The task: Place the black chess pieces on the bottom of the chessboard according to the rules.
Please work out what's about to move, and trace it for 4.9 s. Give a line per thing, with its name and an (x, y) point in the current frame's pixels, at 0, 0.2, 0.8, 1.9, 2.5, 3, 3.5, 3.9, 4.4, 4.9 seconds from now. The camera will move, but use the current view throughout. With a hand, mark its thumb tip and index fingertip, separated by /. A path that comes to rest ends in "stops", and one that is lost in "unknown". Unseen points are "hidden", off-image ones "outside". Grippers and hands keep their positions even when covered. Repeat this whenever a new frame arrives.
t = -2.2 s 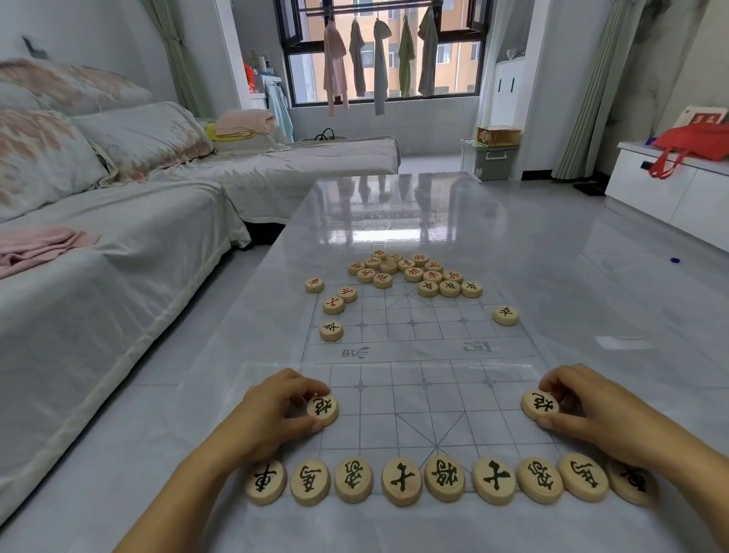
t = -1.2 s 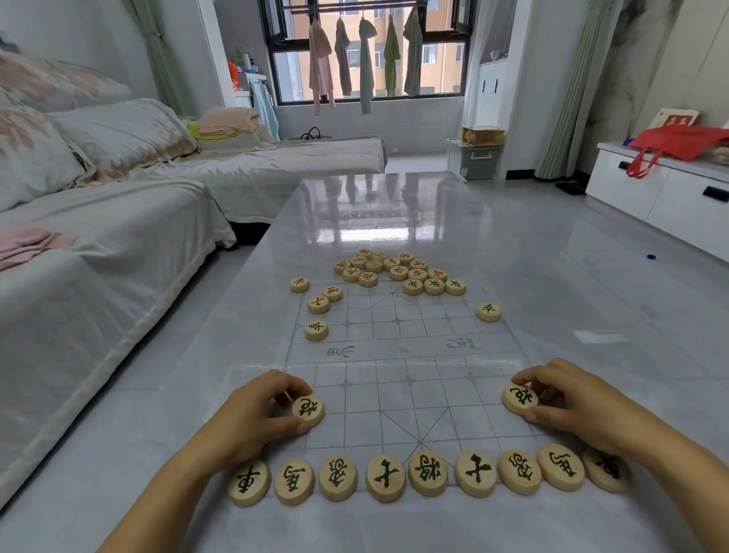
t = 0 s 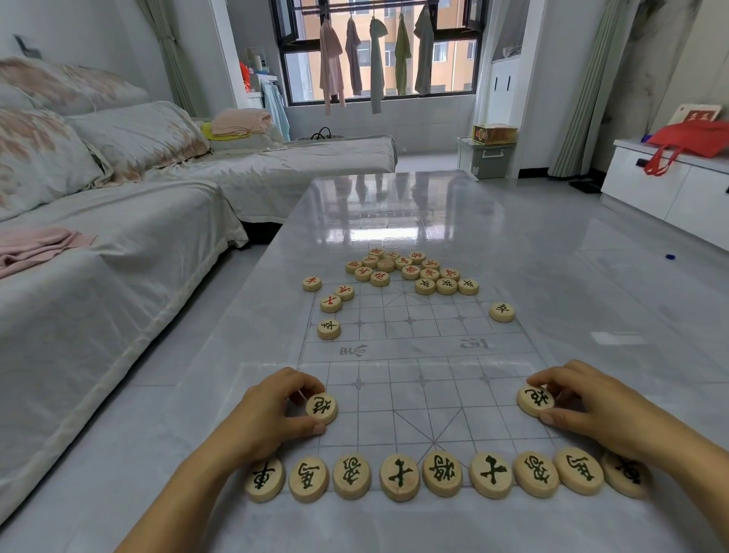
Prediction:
black soldier chess piece: (501, 311) (501, 311) (501, 311) (561, 371) stops
black soldier chess piece: (329, 330) (329, 330) (329, 330) (329, 330) (329, 330) (338, 329) (473, 374) (484, 372) stops
left hand: (327, 421)/(329, 388) (327, 422)/(329, 387) (334, 427)/(325, 380) (323, 413)/(321, 380) (321, 402)/(322, 380) (339, 325)/(339, 308) (492, 383)/(464, 358) (492, 381)/(479, 353) (495, 382)/(484, 352) (493, 382)/(484, 348)
right hand: (532, 410)/(521, 379) (533, 410)/(520, 378) (531, 333)/(518, 309) (559, 382)/(551, 343) (552, 376)/(550, 350) (552, 379)/(548, 353) (551, 377)/(545, 352) (553, 375)/(543, 348) (554, 378)/(545, 354) (552, 379)/(546, 355)

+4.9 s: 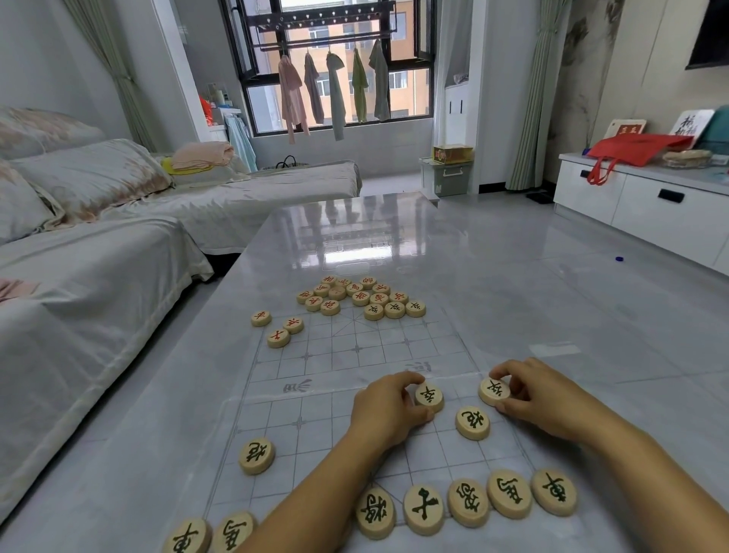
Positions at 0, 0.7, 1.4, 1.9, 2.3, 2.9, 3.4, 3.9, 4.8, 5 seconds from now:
black soldier chess piece: (416, 308) (416, 308) (392, 328) (286, 409) (293, 411) (370, 409) (357, 408) stops
black soldier chess piece: (395, 309) (395, 309) (368, 330) (253, 407) (260, 416) (267, 412) (282, 412) (290, 418) stops
black soldier chess piece: (374, 311) (374, 311) (347, 332) (227, 408) (237, 415) hidden hidden hidden hidden (235, 417)
left hand: (433, 406)/(425, 372) (401, 337)/(400, 319) (404, 353)/(401, 323) (267, 436)/(301, 397) (231, 400)/(242, 378) (272, 409)/(273, 384) (280, 408)/(284, 379) (292, 406)/(305, 394) (249, 395)/(267, 377) (225, 412)/(229, 384)
right hand: (489, 398)/(483, 374) (497, 384)/(495, 342) (480, 372)/(472, 338) (425, 376)/(412, 351) (284, 417)/(277, 375) (348, 412)/(360, 389) (354, 412)/(345, 369) (361, 428)/(343, 394) (358, 442)/(335, 395) (355, 445)/(333, 394)

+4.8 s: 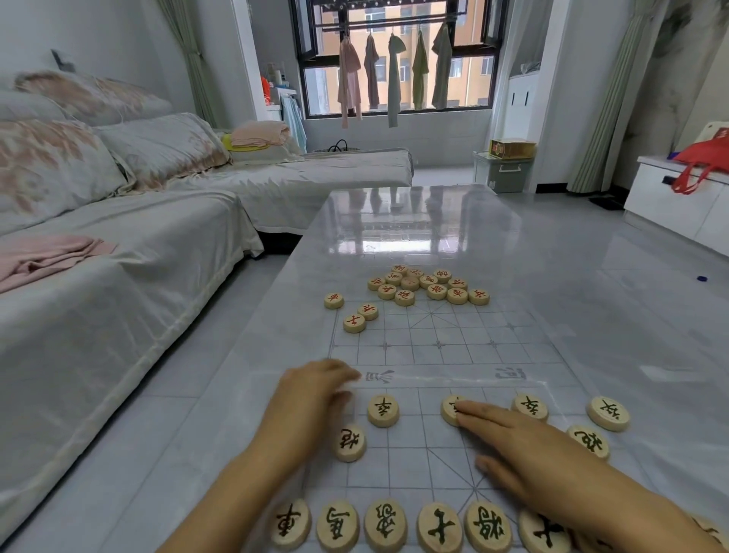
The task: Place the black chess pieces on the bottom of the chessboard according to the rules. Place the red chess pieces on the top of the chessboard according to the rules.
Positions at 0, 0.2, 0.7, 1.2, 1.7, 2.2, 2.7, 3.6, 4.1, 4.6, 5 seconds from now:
red general chess piece: hidden hidden hidden hidden hidden hidden (444, 273) (444, 273) (442, 270) (468, 295) (476, 305)
red advisor chess piece: (354, 323) (354, 323) (354, 323) (354, 323) (354, 323) (354, 323) (354, 323) (354, 323) (354, 323) (354, 323) (373, 326)
red elephant chess piece: (436, 291) (436, 291) (436, 291) (436, 291) (436, 291) (436, 291) (436, 291) (436, 291) (444, 285) (457, 276) (476, 246)
red cannon chess piece: (404, 296) (404, 296) (404, 296) (404, 296) (404, 296) (404, 296) (404, 296) (404, 296) (405, 297) (420, 314) (420, 314)
red horse chess piece: hidden hidden hidden hidden hidden hidden (429, 279) (429, 279) (435, 277) (445, 273) (462, 256)
red soldier chess piece: hidden hidden hidden hidden hidden hidden hidden (415, 259) (426, 275) (438, 292) (439, 293)
left hand: (344, 380)/(359, 364) (314, 393)/(315, 365) (333, 412)/(323, 384) (333, 413)/(323, 384) (332, 414)/(324, 385) (332, 404)/(320, 382) (313, 382)/(312, 373) (375, 299)/(357, 279) (377, 309)/(347, 281) (355, 287)/(362, 295) (392, 312)/(397, 291)
right hand: (464, 448)/(436, 393) (461, 450)/(434, 392) (459, 454)/(435, 390) (461, 451)/(435, 391) (462, 452)/(436, 392) (462, 451)/(437, 392) (539, 416)/(494, 369) (458, 290)/(445, 279) (407, 281)/(399, 271) (451, 299)/(438, 289) (478, 280)/(463, 273)

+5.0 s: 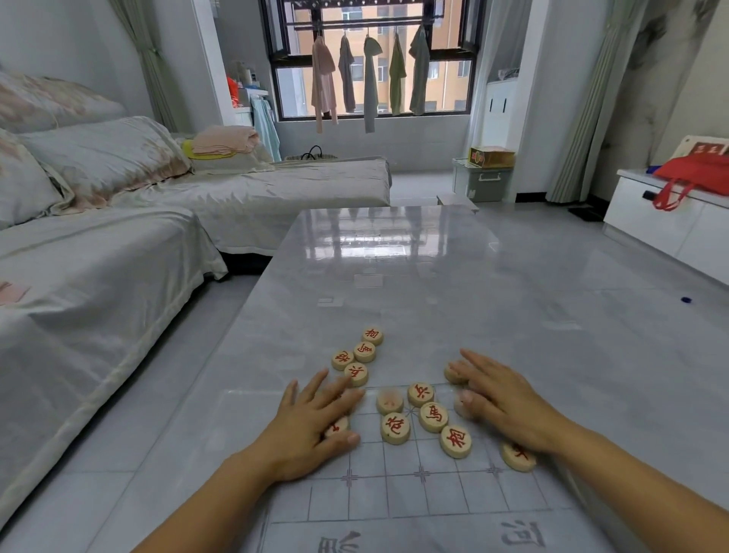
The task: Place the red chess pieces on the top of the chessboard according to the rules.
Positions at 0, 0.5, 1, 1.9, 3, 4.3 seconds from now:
red general chess piece: (469, 414) (486, 442) (488, 441) (483, 440) (445, 390) (404, 383)
red advisor chess piece: (336, 428) (387, 449) hidden hidden (364, 505) (364, 505)
red advisor chess piece: (390, 400) (390, 400) (427, 409) hidden (389, 475) (389, 475)
red cannon chess piece: (395, 428) (392, 484) (407, 517) stops
red horse chess piece: (434, 416) (434, 416) (434, 416) (455, 448) (460, 470) (460, 470)
red soldier chess piece: (345, 411) (362, 424) hidden hidden (316, 472) (316, 472)
red soldier chess piece: (420, 393) (474, 413) (431, 439) stops
red soldier chess piece: (456, 373) (480, 400) (503, 426) hidden hidden (475, 414)
left hand: (356, 435)/(366, 385) (394, 511)/(411, 445) (432, 471)/(435, 405) (448, 445)/(453, 419) (361, 420)/(370, 401) (303, 376)/(313, 375)
right hand: (472, 391)/(449, 355) (481, 417)/(464, 385) (518, 396)/(513, 371) (474, 436)/(473, 419) (433, 380)/(430, 361) (453, 375)/(447, 361)

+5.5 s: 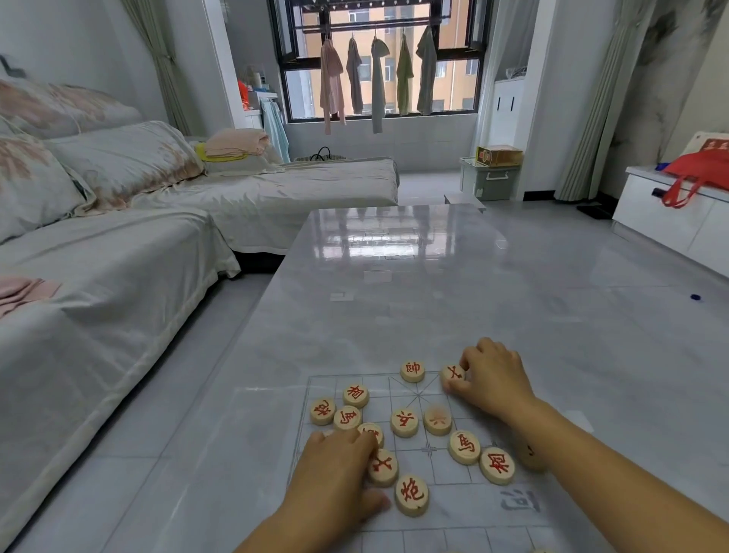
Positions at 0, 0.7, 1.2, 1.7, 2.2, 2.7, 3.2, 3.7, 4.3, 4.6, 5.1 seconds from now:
red advisor chess piece: (382, 465) (376, 373) (384, 374) (371, 373) (376, 368) (381, 368) stops
red cannon chess piece: (322, 410) hidden hidden hidden hidden hidden hidden hidden hidden (348, 435) (348, 435)
red horse chess piece: (347, 418) (347, 418) (347, 418) (347, 418) (347, 418) (347, 418) (347, 418) (347, 418) (373, 433) (377, 442) (377, 442)
red soldier chess piece: (479, 397) (479, 397) (479, 397) (479, 397) (479, 397) (479, 397) (479, 397) (479, 397) (478, 405) (474, 419) (474, 419)
red soldier chess piece: (507, 411) (507, 411) (507, 411) (507, 411) (507, 411) (507, 411) (507, 411) (507, 411) (504, 425) (505, 431) (505, 431)
left hand: (395, 477)/(381, 442) (377, 379)/(385, 358) (397, 379)/(379, 359) (375, 371)/(372, 356) (376, 370)/(374, 352) (384, 368)/(378, 351) (386, 368)/(378, 351) (380, 367)/(368, 348) (369, 412)/(383, 391) (337, 410)/(350, 394) (334, 431)/(350, 404)
right hand: (442, 373)/(461, 364) (433, 369)/(443, 355) (436, 378)/(439, 349) (439, 375)/(437, 356) (440, 376)/(438, 349) (441, 375)/(438, 358) (442, 374)/(438, 358) (444, 371)/(441, 354) (488, 390)/(464, 386) (536, 400)/(512, 398) (529, 403)/(509, 404)

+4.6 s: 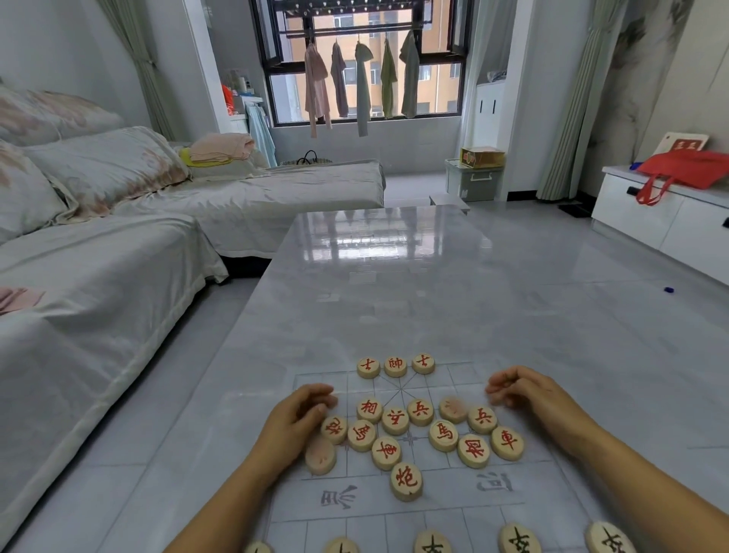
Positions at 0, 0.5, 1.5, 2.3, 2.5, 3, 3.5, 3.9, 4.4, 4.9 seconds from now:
red elephant chess piece: (369, 409) (369, 409) (369, 409) (330, 383) (334, 381) (340, 369) stops
red elephant chess piece: (474, 449) (474, 449) (474, 449) (473, 448) (474, 434) (464, 368) (451, 361) stops
left hand: (322, 405)/(335, 389) (319, 425)/(335, 399) (337, 426)/(340, 412) (341, 381)/(326, 368) (342, 388)/(331, 362) (348, 376)/(334, 355) (345, 372)/(335, 356) stops
right hand: (509, 389)/(488, 387) (503, 392)/(485, 393) (503, 389)/(487, 389) (464, 461)/(452, 426) (462, 440)/(462, 417) (451, 377)/(464, 353) (447, 367)/(454, 348) stops

